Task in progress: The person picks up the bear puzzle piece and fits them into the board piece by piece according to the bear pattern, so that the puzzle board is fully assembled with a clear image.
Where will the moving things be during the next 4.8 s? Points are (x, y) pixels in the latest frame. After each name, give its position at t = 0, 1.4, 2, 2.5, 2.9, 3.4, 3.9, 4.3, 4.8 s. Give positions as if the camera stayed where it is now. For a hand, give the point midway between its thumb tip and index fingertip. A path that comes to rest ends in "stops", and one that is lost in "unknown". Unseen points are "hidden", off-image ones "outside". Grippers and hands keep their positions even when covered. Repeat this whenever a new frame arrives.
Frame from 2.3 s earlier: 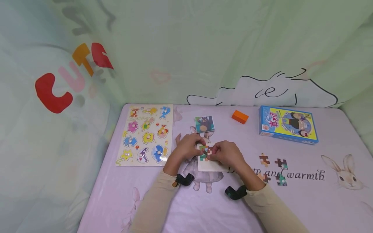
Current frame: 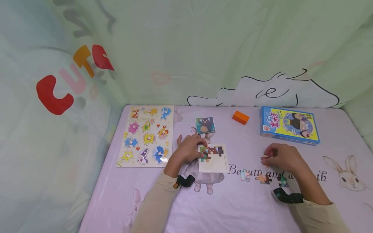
brown and orange jigsaw piece: (266, 159) (224, 157) (214, 158) stops
right hand: (271, 159) (234, 155) (225, 155) (223, 155) (224, 156) (225, 154) stops

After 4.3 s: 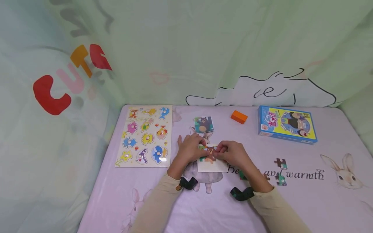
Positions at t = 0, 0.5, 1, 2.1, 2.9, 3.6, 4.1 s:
right hand: (224, 153) (224, 153) (223, 156) (250, 149) (289, 154) (288, 157) (288, 159)

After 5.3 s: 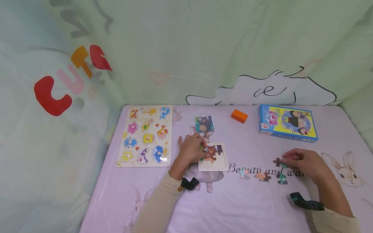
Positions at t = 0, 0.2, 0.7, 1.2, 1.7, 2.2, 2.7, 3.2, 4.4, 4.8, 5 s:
dark brown and teal jigsaw piece: (280, 162) (280, 162) (278, 161) (277, 154) (259, 152) (245, 147) (236, 148) stops
right hand: (290, 157) (291, 156) (289, 160) (285, 156) (266, 150) (247, 145) (241, 148) stops

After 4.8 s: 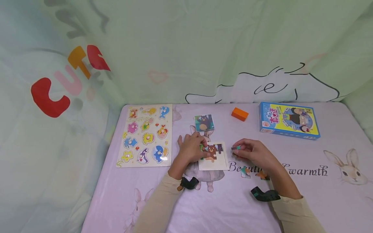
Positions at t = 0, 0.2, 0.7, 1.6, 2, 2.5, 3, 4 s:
dark brown and teal jigsaw piece: (237, 148) (236, 149) (231, 150) (223, 153) (220, 154) stops
right hand: (241, 149) (241, 149) (236, 151) (229, 152) (230, 151) (230, 153) stops

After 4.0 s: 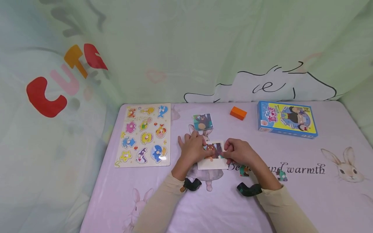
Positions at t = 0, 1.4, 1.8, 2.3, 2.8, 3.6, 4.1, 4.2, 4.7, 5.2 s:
left hand: (217, 150) (213, 149) stops
right hand: (231, 153) (231, 153) (232, 154) (239, 158) (254, 166) (250, 170) (250, 170) (251, 170) (251, 168) (249, 166)

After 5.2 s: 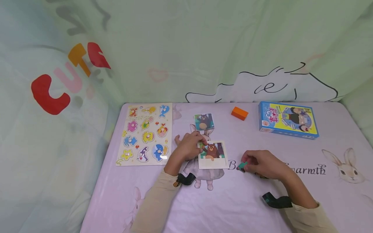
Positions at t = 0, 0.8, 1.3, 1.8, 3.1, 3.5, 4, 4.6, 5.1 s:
teal and orange jigsaw corner piece: (242, 166) (228, 161) (217, 159) (212, 161) (204, 161) stops
right hand: (250, 166) (235, 162) (224, 159) (219, 160) (214, 158) (214, 158) (217, 158) stops

